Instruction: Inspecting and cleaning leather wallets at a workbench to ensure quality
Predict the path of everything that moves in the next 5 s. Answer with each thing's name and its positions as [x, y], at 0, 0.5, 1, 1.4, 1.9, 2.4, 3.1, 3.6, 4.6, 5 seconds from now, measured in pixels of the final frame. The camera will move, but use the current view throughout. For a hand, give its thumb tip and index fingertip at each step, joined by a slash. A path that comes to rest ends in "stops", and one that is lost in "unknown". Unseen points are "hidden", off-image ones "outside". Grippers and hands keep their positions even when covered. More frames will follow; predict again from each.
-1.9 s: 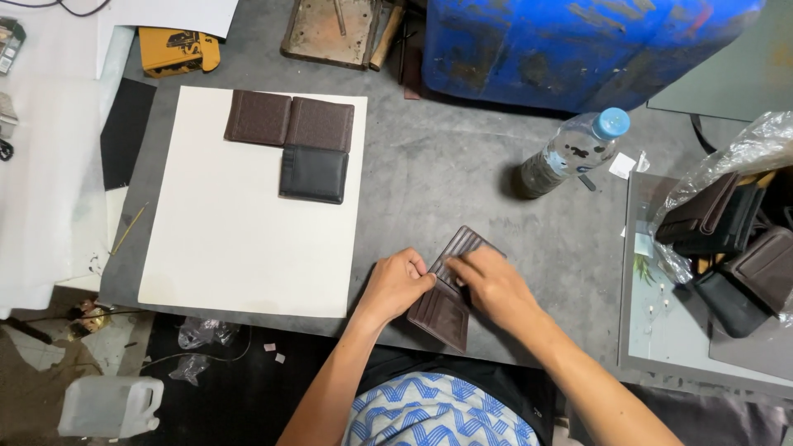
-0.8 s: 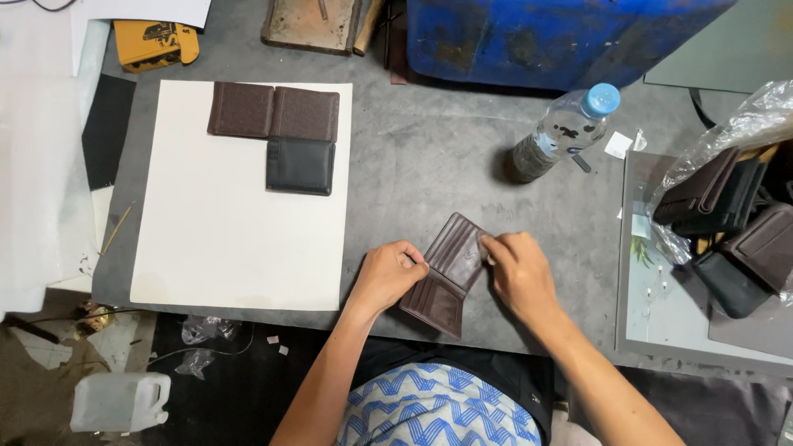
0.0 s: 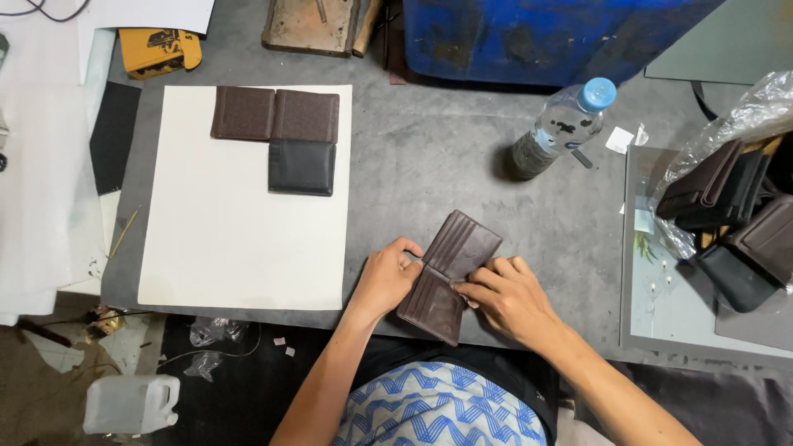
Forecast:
brown leather bifold wallet: [447, 276] [447, 278] [442, 278] [444, 293] [418, 276] [412, 276] [416, 273] [426, 274] [417, 257] [412, 256]
small grey-brown cleaning pad: [466, 297] [468, 299] [498, 314] [500, 316] [486, 329] [477, 304] [456, 321] [455, 336] [447, 310] [499, 293]
left hand: [418, 266]/[421, 258] [416, 266]/[422, 258] [407, 260]/[404, 242] [396, 267]/[394, 249] [389, 262]/[458, 261] [379, 272]/[438, 255] [381, 272]/[435, 252] [393, 258]/[460, 257] [387, 243]/[453, 249] [377, 241]/[444, 249]
right hand: [463, 293]/[459, 289] [467, 300]/[463, 296] [504, 315]/[494, 305] [497, 324]/[490, 311] [476, 338]/[479, 318] [475, 315]/[473, 295] [470, 326]/[459, 312] [470, 336]/[454, 325] [461, 316]/[442, 306] [499, 294]/[493, 286]

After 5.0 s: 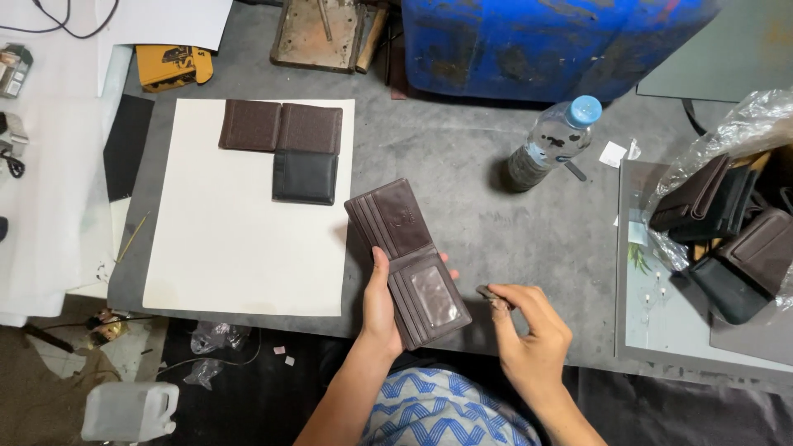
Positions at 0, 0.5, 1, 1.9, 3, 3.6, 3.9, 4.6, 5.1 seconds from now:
brown leather bifold wallet: [410, 261] [413, 274] [405, 271] [412, 261] [430, 280] [433, 276] [429, 278] [416, 272] [407, 271]
small grey-brown cleaning pad: [493, 297] [459, 313] [456, 334] [420, 341] [429, 316] [432, 304] [481, 300] [448, 356] [460, 342]
left hand: [376, 247]/[442, 256] [382, 262]/[439, 264] [369, 260]/[436, 268] [372, 265]/[438, 253] [372, 278]/[416, 236] [384, 271]/[460, 256] [380, 270]/[461, 257] [370, 272]/[441, 252] [358, 275]/[431, 248]
right hand: [493, 299]/[487, 291] [462, 310]/[458, 299] [455, 338]/[448, 327] [431, 338]/[421, 327] [438, 313]/[427, 308] [438, 296]/[437, 291] [486, 293]/[480, 289] [458, 346]/[450, 339] [462, 339]/[454, 333]

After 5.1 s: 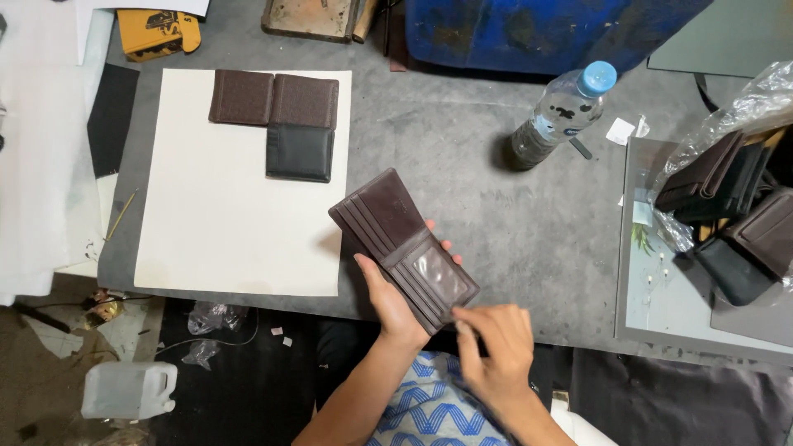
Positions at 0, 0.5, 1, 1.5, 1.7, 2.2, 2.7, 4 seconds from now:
brown leather bifold wallet: [406, 250] [442, 258] [458, 254] [462, 281] [457, 287] [436, 265] [423, 287] [349, 268]
small grey-brown cleaning pad: [460, 322] [432, 286] [439, 276] [446, 286] [470, 281] [511, 262] [450, 315] [401, 284]
left hand: [356, 254]/[431, 227] [391, 259]/[441, 233] [411, 266]/[452, 248] [420, 262]/[479, 263] [412, 262]/[477, 265] [387, 246]/[460, 252] [394, 253]/[417, 247] [288, 242]/[313, 232]
right hand: [462, 320]/[454, 313] [442, 287]/[433, 284] [444, 273]/[437, 270] [456, 280]/[444, 276] [479, 281]/[466, 274] [513, 266]/[505, 260] [456, 314]/[447, 316] [372, 285]/[380, 280]

